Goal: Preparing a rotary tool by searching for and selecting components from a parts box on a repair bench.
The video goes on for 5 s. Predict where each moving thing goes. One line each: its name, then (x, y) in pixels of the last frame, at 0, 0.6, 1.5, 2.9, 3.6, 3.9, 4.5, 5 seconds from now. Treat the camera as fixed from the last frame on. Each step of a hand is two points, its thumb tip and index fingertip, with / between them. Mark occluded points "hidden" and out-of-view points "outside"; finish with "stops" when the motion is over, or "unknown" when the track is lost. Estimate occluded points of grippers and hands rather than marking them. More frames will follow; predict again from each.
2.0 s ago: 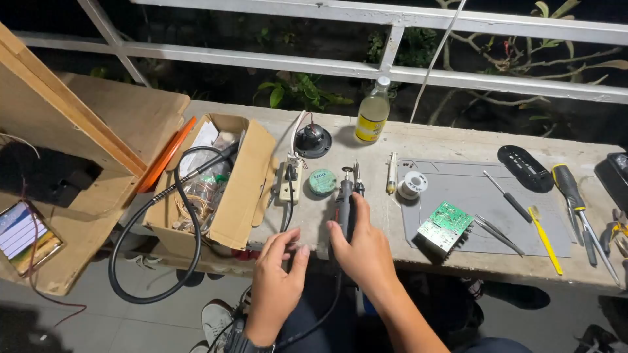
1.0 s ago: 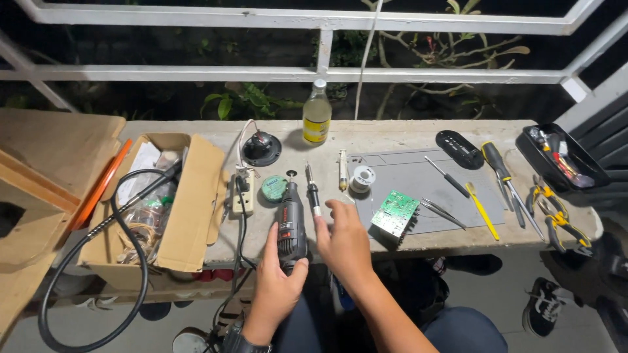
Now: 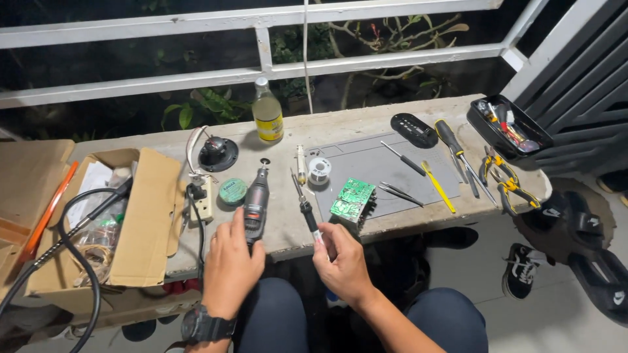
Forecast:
gray rotary tool: (256, 204) (244, 209) (208, 212) stops
soldering iron: (308, 216) (316, 228) (289, 201) (246, 195) stops
black flexible shaft cable: (54, 250) (54, 250) (54, 250) (63, 250) (63, 244) (61, 247) (6, 262) (23, 260)
left hand: (257, 242)/(238, 208) (242, 250)/(215, 224) (134, 260)/(122, 251) (71, 262)/(56, 258) (57, 261)/(56, 261) (61, 261)/(58, 264) (11, 275)/outside (28, 272)/(13, 268)
right hand: (317, 243)/(317, 229) (323, 254)/(319, 246) (295, 222)/(297, 204) (121, 204)/(113, 203) (117, 221)/(124, 219) (111, 183)/(110, 188) (132, 190)/(117, 177) (107, 160)/(104, 169)

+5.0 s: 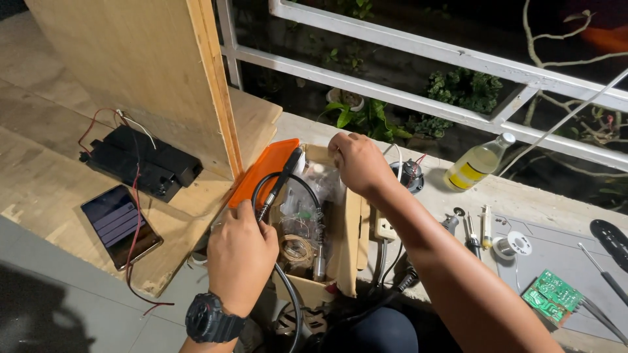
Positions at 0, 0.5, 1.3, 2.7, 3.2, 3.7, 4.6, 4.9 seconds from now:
black flexible shaft cable: (262, 211) (264, 206) (266, 197) (270, 172) (269, 141) (265, 164) (256, 178) (256, 178)
clear bag of polishing bits: (322, 173) (319, 174) (342, 163) (375, 177) (385, 182) (377, 189) (385, 195) (370, 185)
left hand: (261, 223)/(249, 212) (264, 222)/(252, 198) (275, 201)/(252, 200) (276, 174)/(267, 190) (272, 143)/(259, 149) (273, 170)/(259, 164) (312, 208)/(316, 197) (315, 221)/(320, 217)
right hand: (345, 151)/(334, 156) (324, 180)/(335, 193) (360, 156)/(351, 148) (387, 169)/(381, 158) (396, 172)/(389, 163) (389, 182)/(379, 173) (398, 190)/(388, 178) (379, 185)/(373, 155)

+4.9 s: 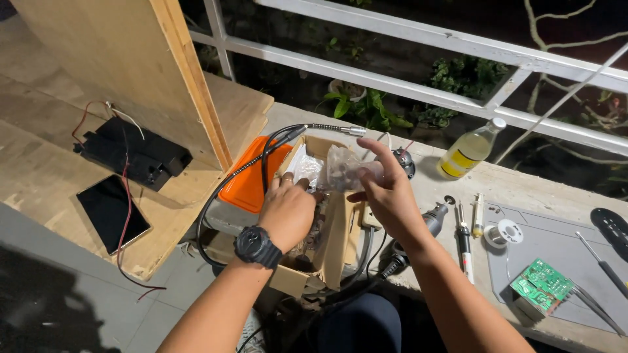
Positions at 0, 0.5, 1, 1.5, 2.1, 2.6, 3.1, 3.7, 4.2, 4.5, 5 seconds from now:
clear bag of polishing bits: (345, 171) (336, 170) stops
crumpled clear plastic bag: (308, 170) (308, 170) (308, 170) (308, 170) (308, 170) (308, 170) (308, 170) (308, 170) (308, 170) (309, 161) (304, 136)
left hand: (304, 210)/(311, 206) (293, 203)/(295, 205) (283, 211)/(298, 198) (309, 204)/(314, 201) (302, 205)/(310, 188) (289, 208)/(301, 195) (311, 219)/(309, 210) (308, 213)/(305, 209) (292, 183)/(305, 176) (300, 161)/(302, 163) (284, 136)/(283, 136)
right hand: (360, 172)/(355, 142) (343, 180)/(334, 161) (345, 181)/(332, 164) (345, 183)/(331, 166) (349, 184)/(333, 167) (348, 180)/(333, 165) (348, 184)/(332, 168) (345, 182)/(332, 167) (349, 183)/(333, 167) stops

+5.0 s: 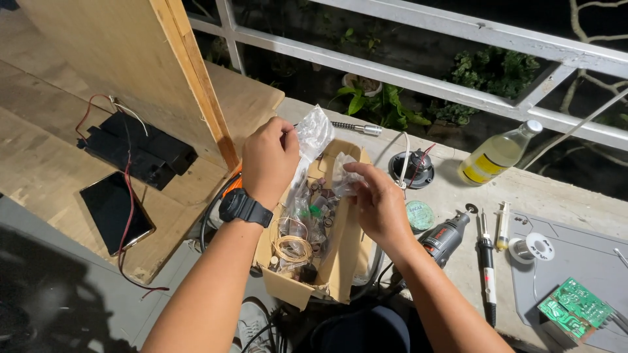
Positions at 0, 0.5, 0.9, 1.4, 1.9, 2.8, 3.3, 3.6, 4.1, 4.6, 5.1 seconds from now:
clear bag of polishing bits: (344, 175) (345, 174) (344, 176) (343, 177) (341, 177) (348, 189) (428, 310) outside outside outside outside
crumpled clear plastic bag: (312, 135) (322, 166) (313, 170) stops
small clear container with green cap: (297, 208) (297, 208) (300, 201) (304, 193) stops
coil of beige wire: (292, 249) (292, 249) (292, 249) (292, 249) (302, 251) (311, 210) (306, 216) stops
left hand: (291, 134)/(290, 134) (308, 163)/(311, 148) (303, 204)/(309, 199) (295, 170)/(302, 163) (301, 245)/(308, 232) (305, 204)/(297, 184) (403, 333)/(417, 302) outside outside outside outside
right hand: (362, 184)/(346, 166) (364, 185)/(347, 167) (362, 186)/(346, 166) (356, 188)/(342, 168) (357, 187)/(343, 169) (368, 192)/(363, 153) (460, 299)/(460, 276) outside outside outside outside

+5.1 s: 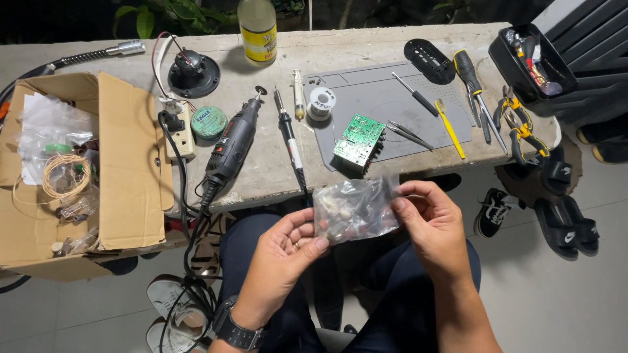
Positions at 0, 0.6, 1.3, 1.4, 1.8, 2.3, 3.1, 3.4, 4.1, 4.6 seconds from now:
clear bag of polishing bits: (356, 210) (331, 252) (343, 237) (343, 238) (349, 239) (353, 235) (355, 230) stops
left hand: (326, 242)/(322, 212) (280, 216)/(305, 191) (324, 228)/(332, 210) (316, 217)/(329, 210) (320, 213)/(331, 206) (338, 231)/(339, 215) (329, 220)/(341, 207) (343, 251)/(339, 203) (336, 235)/(338, 201) (340, 251)/(342, 208)
right hand: (396, 201)/(397, 193) (366, 267)/(363, 269) (376, 238)/(387, 214) (378, 235)/(388, 213) (378, 234)/(387, 213) (387, 229)/(396, 213) (386, 229)/(397, 210) (387, 228)/(398, 211) (392, 226)/(396, 223) (397, 224)/(400, 216)

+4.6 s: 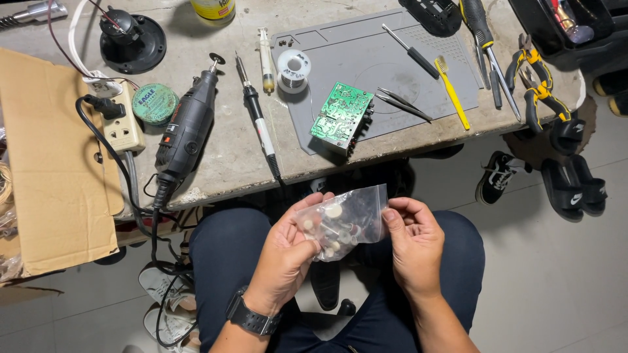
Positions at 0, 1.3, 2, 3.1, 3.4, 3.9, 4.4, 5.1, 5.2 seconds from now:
clear bag of polishing bits: (341, 223) (348, 223) (336, 222) (347, 224) (349, 224) (356, 224) stops
left hand: (320, 247)/(322, 197) (343, 249)/(330, 205) (329, 243)/(316, 198) (313, 225)/(321, 195) (320, 222)/(328, 220) (331, 234)/(332, 215) (335, 239)/(332, 215) (329, 231)/(337, 223) (324, 226)/(335, 224)
right hand: (387, 211)/(390, 202) (394, 212)/(397, 205) (369, 223)/(381, 197) (388, 213)/(394, 208) (389, 214)/(399, 201) (395, 210)/(402, 201) stops

